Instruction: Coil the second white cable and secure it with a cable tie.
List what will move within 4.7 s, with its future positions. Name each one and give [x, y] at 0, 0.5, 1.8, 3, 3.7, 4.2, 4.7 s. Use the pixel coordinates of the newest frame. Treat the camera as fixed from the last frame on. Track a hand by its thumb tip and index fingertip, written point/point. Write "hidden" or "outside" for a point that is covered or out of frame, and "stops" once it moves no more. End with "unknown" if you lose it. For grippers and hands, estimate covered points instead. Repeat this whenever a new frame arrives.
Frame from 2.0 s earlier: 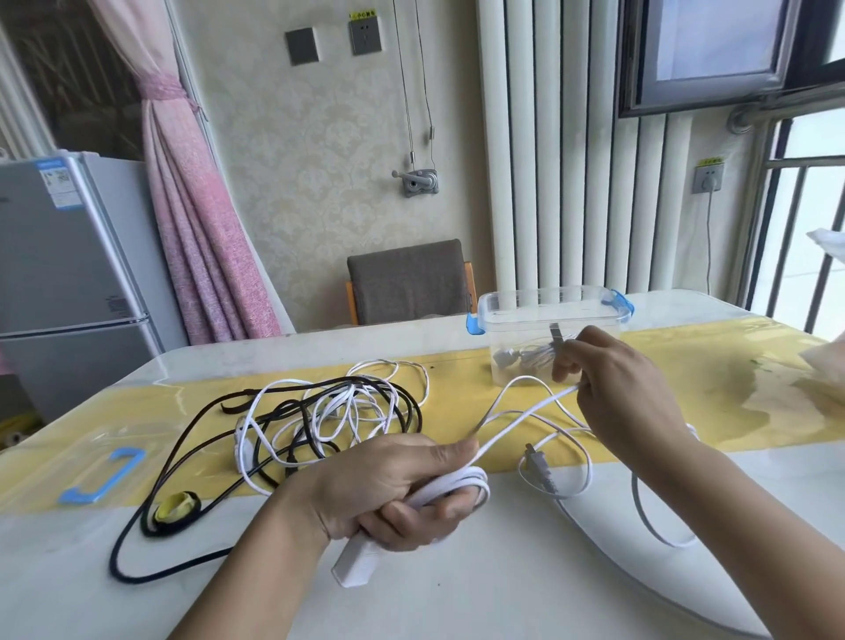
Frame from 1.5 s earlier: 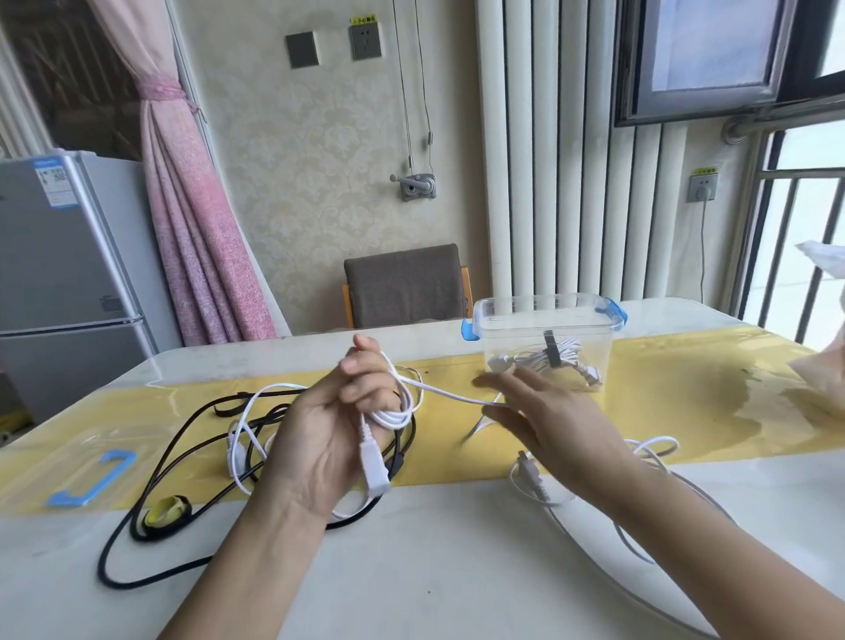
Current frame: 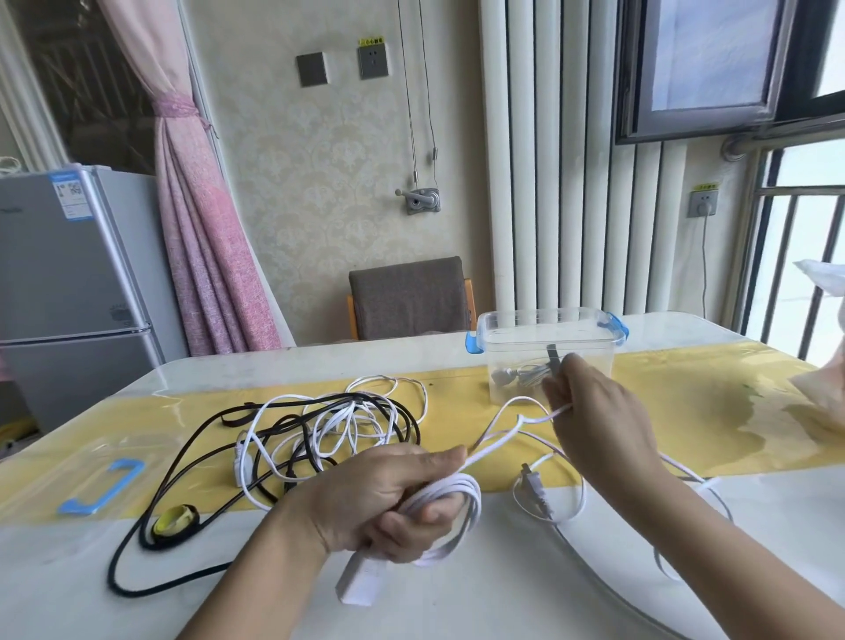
white extension cable: [446, 508] [384, 414] [426, 443] [429, 475] [410, 437] [370, 421] [417, 437]
left hand: [470, 437]/[431, 500] [367, 376]/[355, 369] [429, 381]/[447, 397] [454, 415]/[435, 498] [407, 374]/[415, 401] [343, 356]/[361, 352] [432, 423]/[436, 461]
right hand: [564, 384]/[575, 397] [487, 413]/[496, 412] [515, 409]/[481, 391] [512, 393]/[520, 395] [544, 352]/[563, 388] [446, 472]/[464, 475] [447, 458]/[458, 463]

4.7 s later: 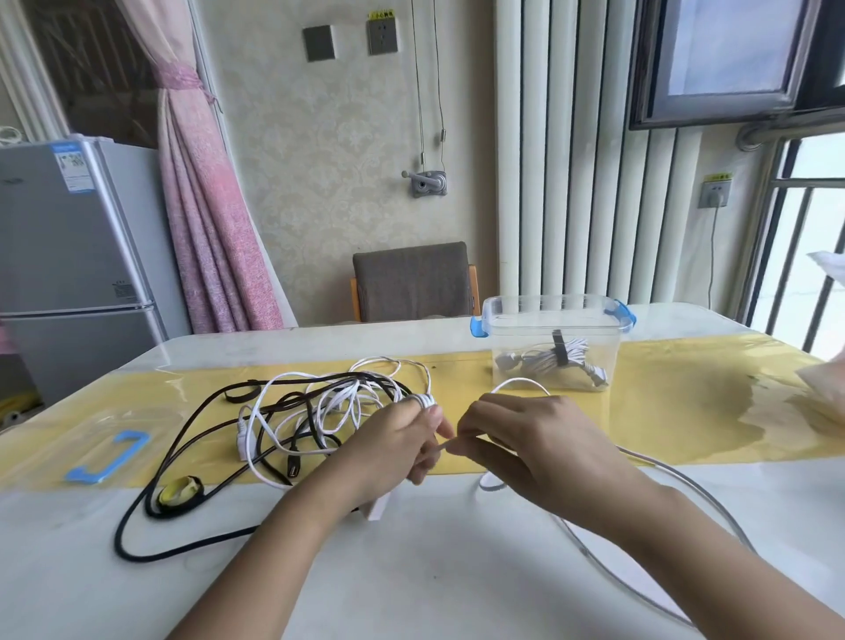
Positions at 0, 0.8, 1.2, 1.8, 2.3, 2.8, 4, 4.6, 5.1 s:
white extension cable: [422, 416] [381, 387] [359, 391] [408, 425] [412, 470] [434, 448] [406, 390] [448, 468] [404, 389]
left hand: [437, 403]/[440, 441] [360, 342]/[361, 352] [318, 332]/[320, 332] [426, 417]/[410, 455] [450, 439]/[419, 487] [443, 377]/[419, 441] [437, 396]/[428, 418] [474, 401]/[440, 463] [378, 340]/[387, 343]
right hand: [453, 436]/[464, 442] [525, 393]/[512, 386] [477, 434]/[467, 437] [462, 434]/[440, 445] [515, 376]/[503, 403] [525, 353]/[517, 387] [454, 459]/[445, 469] [545, 359]/[569, 400] [501, 421]/[514, 426]

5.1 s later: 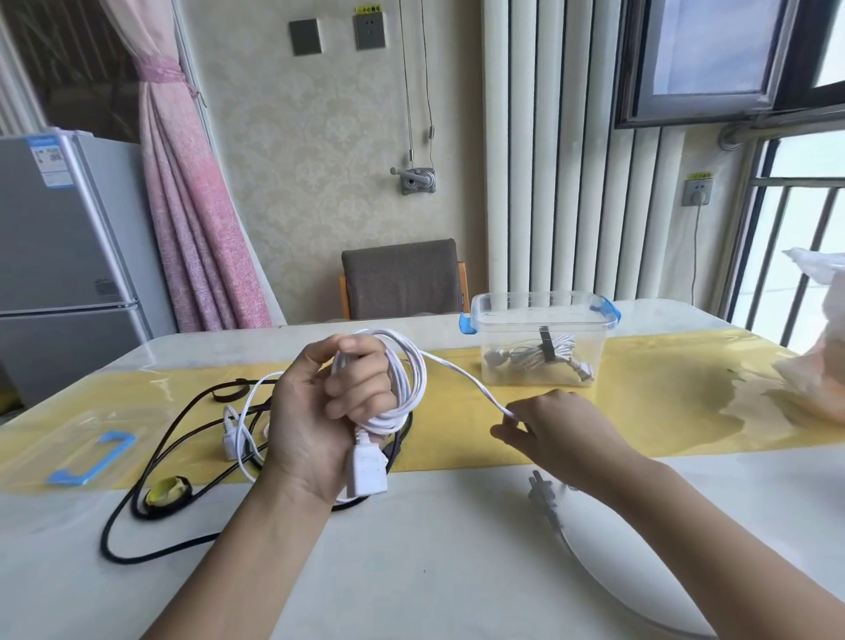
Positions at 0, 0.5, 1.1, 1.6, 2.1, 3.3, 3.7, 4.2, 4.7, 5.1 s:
white extension cable: [392, 387] [376, 401] [398, 399] [444, 470] [408, 390] [427, 466] [415, 416] [397, 409] [404, 397] [427, 437]
left hand: [365, 338]/[374, 342] [356, 336]/[375, 326] [423, 402]/[433, 416] [467, 407]/[439, 467] [391, 333]/[419, 343] [447, 423]/[441, 478] [424, 372]/[424, 396] [374, 345]/[395, 354] [429, 399]/[420, 433] [447, 382]/[459, 459]
right hand: [489, 417]/[502, 422] [447, 465]/[453, 468] [459, 423]/[479, 422] [527, 354]/[537, 365] [466, 415]/[462, 418] [505, 370]/[500, 373] [477, 397]/[473, 405] [444, 453]/[420, 443] [442, 427]/[442, 429] [485, 365]/[475, 362]

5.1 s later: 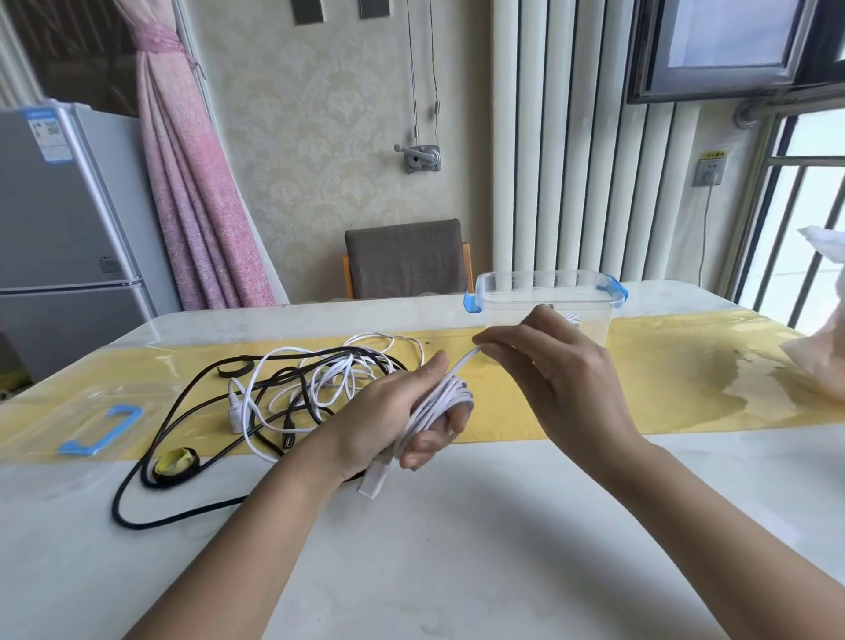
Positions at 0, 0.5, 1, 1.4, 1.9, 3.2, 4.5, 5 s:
white extension cable: [433, 409] [434, 387] [427, 400] [433, 412] [396, 340] [27, 415] [231, 333] [256, 326]
black velcro cable tie: [176, 470] [176, 470] [176, 470] [176, 470] [176, 470] [168, 445] [284, 334] [297, 319]
left hand: [453, 355]/[465, 430] [416, 317]/[431, 382] [402, 313]/[390, 401] [436, 404]/[384, 413] [399, 345]/[416, 362] [59, 387]/[66, 417] [286, 352]/[240, 360] [308, 319]/[300, 333]
right hand: [492, 338]/[482, 336] [466, 379]/[438, 384] [433, 408]/[421, 387] [437, 407]/[460, 426] [403, 323]/[413, 340] [180, 464]/[204, 457] [284, 333]/[294, 336] [293, 387]/[275, 358]

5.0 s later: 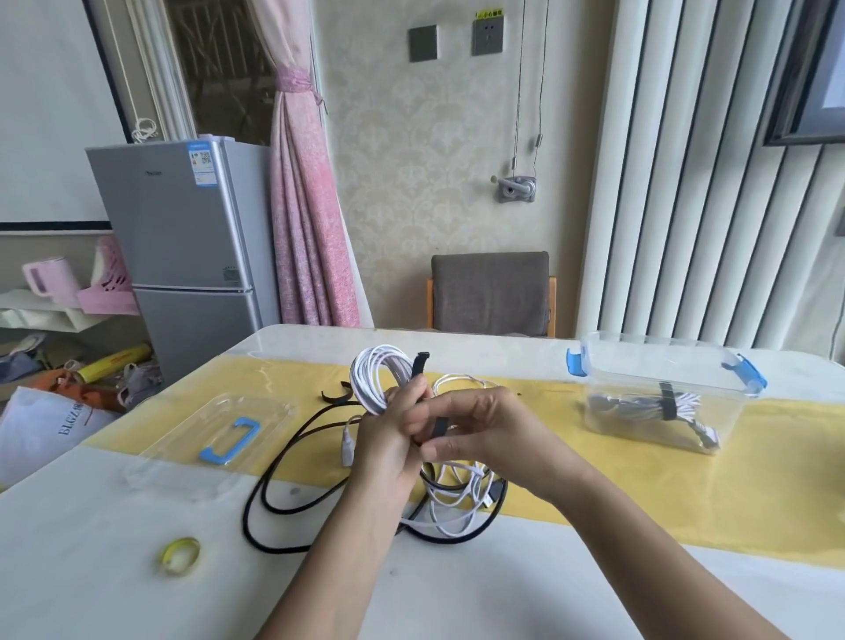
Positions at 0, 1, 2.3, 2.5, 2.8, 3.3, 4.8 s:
white extension cable: [383, 383] [447, 418] [458, 427] [452, 413] [459, 408] [464, 415] [467, 422]
black velcro cable tie: [428, 389] [453, 448] [484, 414] [491, 396] [469, 390] [507, 406] [487, 389]
left hand: [428, 380]/[421, 395] [425, 386]/[471, 451] [454, 399]/[464, 473] [457, 393]/[487, 453] [470, 396]/[474, 454] [486, 416]/[502, 438] [484, 445]/[497, 421]
right hand: [422, 458]/[407, 428] [491, 446]/[483, 450] [485, 401]/[513, 392] [465, 406]/[487, 395] [469, 381]/[497, 392] [487, 429]/[525, 409] [486, 404]/[511, 393]

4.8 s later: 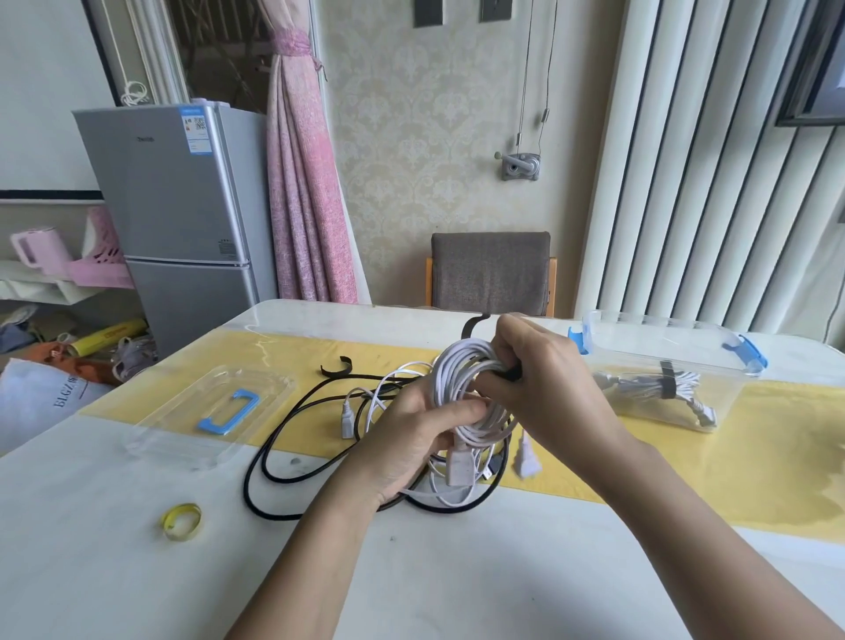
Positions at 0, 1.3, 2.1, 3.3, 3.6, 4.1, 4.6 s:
white extension cable: [473, 393] [445, 381] [475, 377] [487, 371] [519, 373] [522, 388] [542, 429]
black velcro cable tie: [495, 359] [452, 353] [468, 360] [498, 351] [527, 357] [535, 376] [531, 397]
left hand: [489, 416]/[502, 392] [442, 362]/[452, 371] [471, 365]/[483, 342] [479, 349]/[495, 359] [519, 383]/[482, 344] [542, 444]/[526, 420] [577, 449]/[558, 453]
right hand: [491, 376]/[519, 364] [452, 366]/[486, 381] [485, 368]/[498, 370] [512, 368]/[511, 384] [545, 380]/[552, 389] [541, 391]/[550, 410] [534, 371]/[525, 376]

